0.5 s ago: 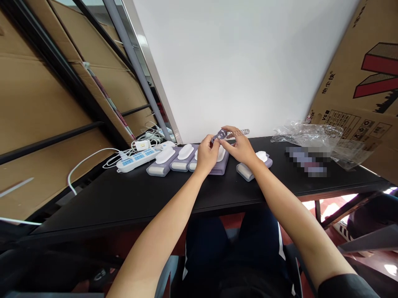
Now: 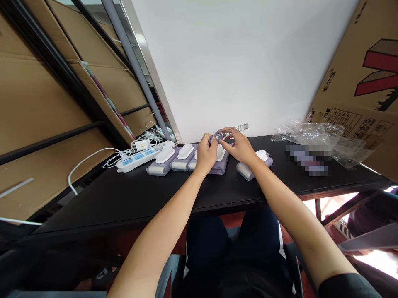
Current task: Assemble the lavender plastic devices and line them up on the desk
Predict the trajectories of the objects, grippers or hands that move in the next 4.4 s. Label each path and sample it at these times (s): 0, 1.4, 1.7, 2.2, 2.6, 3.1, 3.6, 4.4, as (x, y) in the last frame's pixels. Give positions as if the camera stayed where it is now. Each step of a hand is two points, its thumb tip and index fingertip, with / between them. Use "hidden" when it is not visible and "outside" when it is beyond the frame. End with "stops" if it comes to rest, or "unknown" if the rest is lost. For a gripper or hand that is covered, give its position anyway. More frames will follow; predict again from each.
metal coil spring: (235, 130) (221, 128) (216, 122) (211, 122) (210, 122) (209, 128) (213, 121) (227, 137)
small lavender plastic cap: (220, 136) (226, 136) (230, 141) (236, 147) (236, 147) (236, 147) (233, 146) (240, 126)
lavender device with white oval mount: (252, 166) (252, 166) (252, 166) (254, 164) (250, 158) stops
left hand: (215, 137)/(215, 142) (223, 139)/(223, 135) (224, 138)/(224, 132) (220, 136)/(222, 139) (223, 138)/(223, 138) (231, 149)/(228, 132) (222, 140)/(224, 140) (222, 146)/(218, 148)
right hand: (221, 142)/(218, 132) (222, 141)/(222, 133) (221, 144)/(219, 141) (256, 161)/(246, 148) (249, 158)/(247, 152) (243, 145)/(241, 133) (235, 150)/(236, 143) (242, 123)/(241, 126)

